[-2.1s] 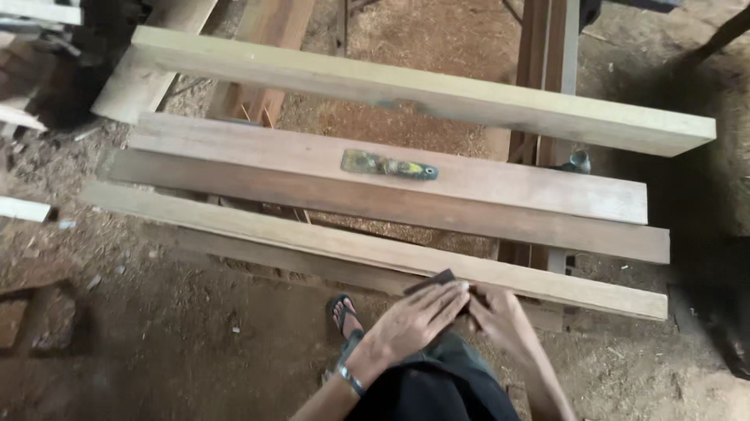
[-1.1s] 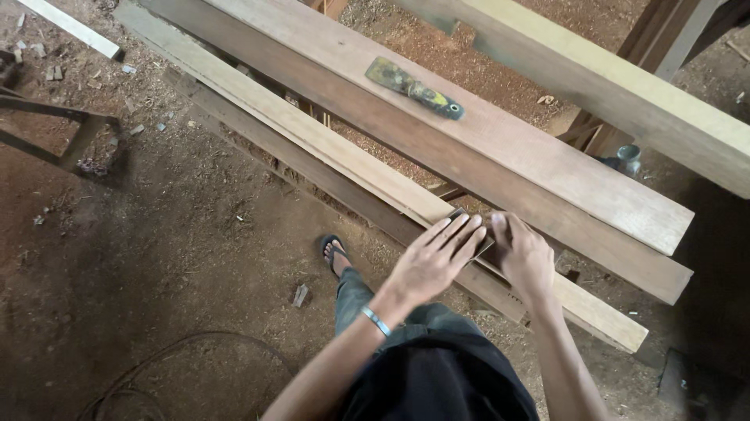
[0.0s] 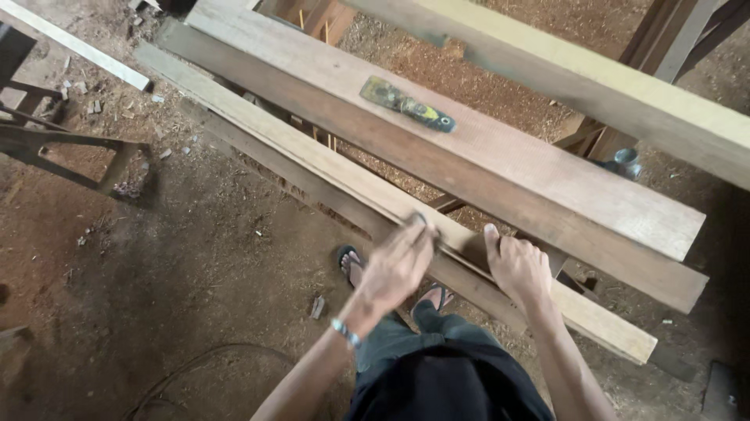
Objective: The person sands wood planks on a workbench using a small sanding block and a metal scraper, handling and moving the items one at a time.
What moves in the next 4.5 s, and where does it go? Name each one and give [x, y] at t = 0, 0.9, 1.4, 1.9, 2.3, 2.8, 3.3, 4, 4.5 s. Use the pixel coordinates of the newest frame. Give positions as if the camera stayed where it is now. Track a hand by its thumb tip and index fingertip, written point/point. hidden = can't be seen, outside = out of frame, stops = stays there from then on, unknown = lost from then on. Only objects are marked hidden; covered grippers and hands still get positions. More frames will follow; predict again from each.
small dark sanding block: [422, 229] [449, 240] [380, 189] [456, 233] [431, 215] [339, 170] [395, 202] [368, 201] [348, 192]
left hand: [403, 229]/[410, 214] [424, 240]/[432, 229] [405, 223]/[400, 200] [439, 231]/[449, 208] [423, 228]/[426, 203] [381, 203]/[379, 181] [375, 208]/[377, 186] [341, 204]/[336, 175] [344, 210]/[353, 184]
right hand: [490, 227]/[502, 266] [492, 229]/[500, 263] [493, 231]/[501, 266] [496, 234]/[503, 269] [498, 234]/[508, 270] [497, 237]/[510, 272] [505, 239]/[515, 265] [512, 243]/[525, 269] [515, 242]/[528, 268]

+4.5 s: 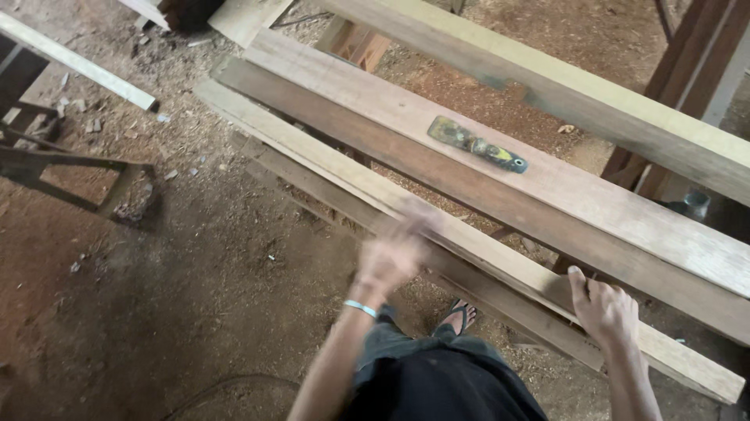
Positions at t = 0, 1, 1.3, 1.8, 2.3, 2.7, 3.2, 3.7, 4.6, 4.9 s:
small dark sanding block: [420, 216] [462, 240] [356, 181] [417, 222] [347, 169] [382, 194] [365, 145] [378, 146] [336, 147] [383, 190]
left hand: [415, 234]/[426, 209] [432, 233]/[437, 205] [370, 205]/[375, 178] [383, 204]/[396, 203] [339, 196]/[353, 190] [372, 203]/[378, 183] [369, 167]/[374, 142] [384, 169]/[381, 143] [337, 160]/[336, 140] [361, 189]/[367, 166]
right hand: [574, 268]/[581, 292] [573, 271]/[586, 286] [574, 273]/[585, 299] [574, 271]/[586, 291] [530, 248]/[540, 246] [487, 228]/[509, 232] [474, 216]/[486, 246] [475, 210]/[483, 230] [480, 224]/[487, 234] [474, 230]/[486, 236]

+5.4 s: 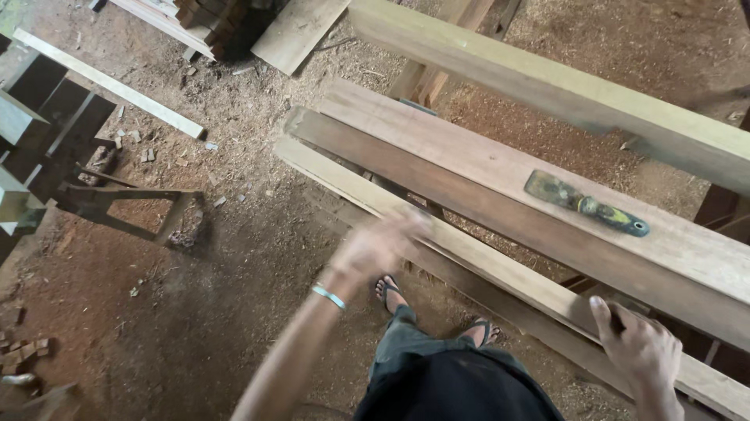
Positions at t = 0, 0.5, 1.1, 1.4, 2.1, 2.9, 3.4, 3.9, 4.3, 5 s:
small dark sanding block: [414, 221] [330, 178] [365, 182] [284, 138] [290, 146] [308, 165] [311, 163] [313, 164] [304, 149] [295, 144]
narrow pale wood plank: [511, 276] [511, 276] [511, 276] [511, 276] [511, 276] [511, 276] [511, 276] [511, 276] [474, 253] [465, 238]
left hand: [389, 218]/[399, 201] [343, 182]/[342, 168] [356, 194]/[360, 180] [313, 164]/[312, 148] [302, 160]/[291, 145] [325, 183]/[316, 165] [332, 184]/[315, 156] [330, 180]/[320, 154] [326, 167]/[315, 138] [315, 158]/[300, 133]
right hand: [595, 302]/[609, 303] [602, 303]/[620, 309] [601, 306]/[617, 313] [606, 310]/[625, 318] [605, 312]/[622, 324] [598, 310]/[613, 317] [595, 305]/[609, 313] [578, 311]/[599, 300] [518, 296]/[560, 279] [514, 279]/[552, 258]

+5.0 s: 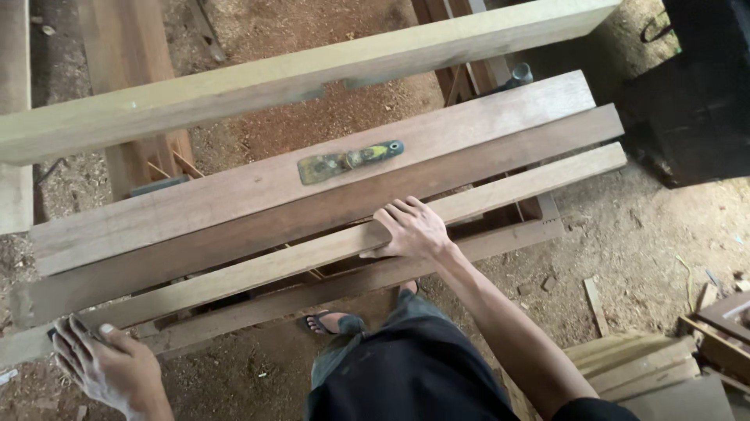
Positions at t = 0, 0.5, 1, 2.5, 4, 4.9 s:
small dark sanding block: [68, 334] [83, 329] [189, 282] [102, 320] [366, 286] [330, 295]
narrow pale wood plank: [319, 253] [329, 252] [359, 244] [368, 242] [377, 239] [375, 241]
left hand: [105, 326]/[66, 318] [122, 317]/[80, 316] [195, 297]/[179, 273] [126, 316]/[101, 307] [346, 285]/[348, 277] [310, 290]/[312, 285]
right hand: [371, 257]/[382, 217] [379, 258]/[390, 214] [414, 243]/[410, 204] [423, 248]/[425, 206] [404, 241]/[396, 212] [397, 257]/[400, 211]

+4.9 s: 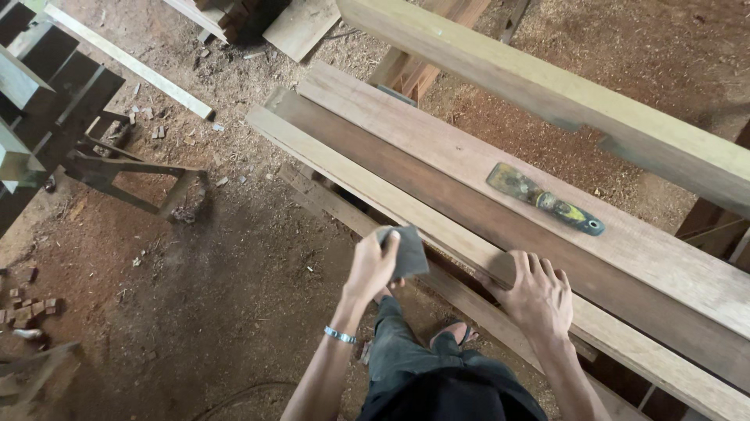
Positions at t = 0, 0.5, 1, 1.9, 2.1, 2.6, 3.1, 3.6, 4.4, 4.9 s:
small dark sanding block: [404, 251] [396, 252] [405, 258] [370, 231] [358, 221] [308, 195] [303, 191] [265, 162] [281, 175] [282, 175]
left hand: [397, 234]/[399, 233] [388, 229]/[393, 230] [397, 237]/[402, 236] [366, 215]/[371, 216] [351, 203]/[356, 205] [301, 176]/[310, 178] [294, 170]/[300, 172] [263, 148]/[271, 151] [279, 160]/[287, 170] [281, 160]/[287, 171]
right hand: [477, 280]/[516, 253] [478, 282]/[515, 254] [475, 284]/[517, 256] [478, 284]/[520, 256] [480, 281]/[524, 260] [482, 282]/[527, 261] [488, 284]/[533, 264] [489, 285]/[532, 265] [495, 288]/[538, 266] [497, 291]/[541, 269]

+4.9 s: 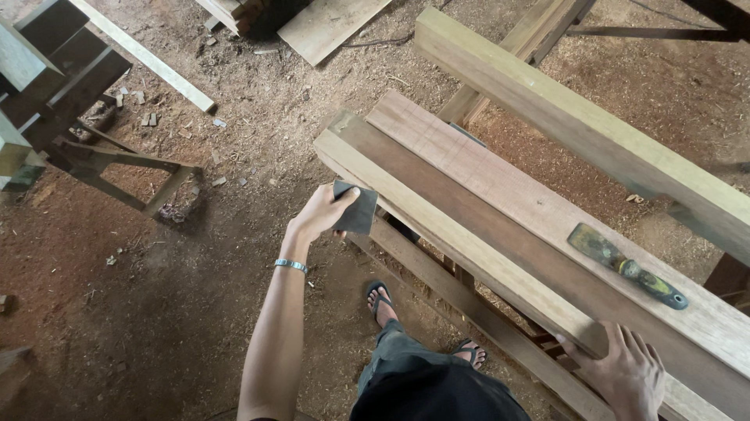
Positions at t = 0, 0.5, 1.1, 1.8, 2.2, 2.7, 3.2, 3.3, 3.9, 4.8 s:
small dark sanding block: [354, 207] [350, 205] [333, 196] [336, 194] [333, 194] [277, 158] [373, 178] [374, 180] [395, 188] [443, 206]
left hand: [357, 192]/[358, 202] [350, 187]/[350, 196] [330, 178]/[330, 179] [336, 178]/[341, 187] [333, 177]/[338, 185] [276, 147]/[282, 151] [370, 189]/[381, 170] [379, 193]/[391, 172] [412, 217]/[408, 185] [458, 231]/[457, 199]
right hand: [563, 346]/[604, 326] [563, 346]/[606, 327] [567, 346]/[609, 328] [570, 347]/[614, 326] [571, 352]/[616, 328] [574, 358]/[614, 331] [570, 351]/[614, 332] [570, 352]/[614, 338] [551, 352]/[600, 335] [560, 352]/[600, 335]

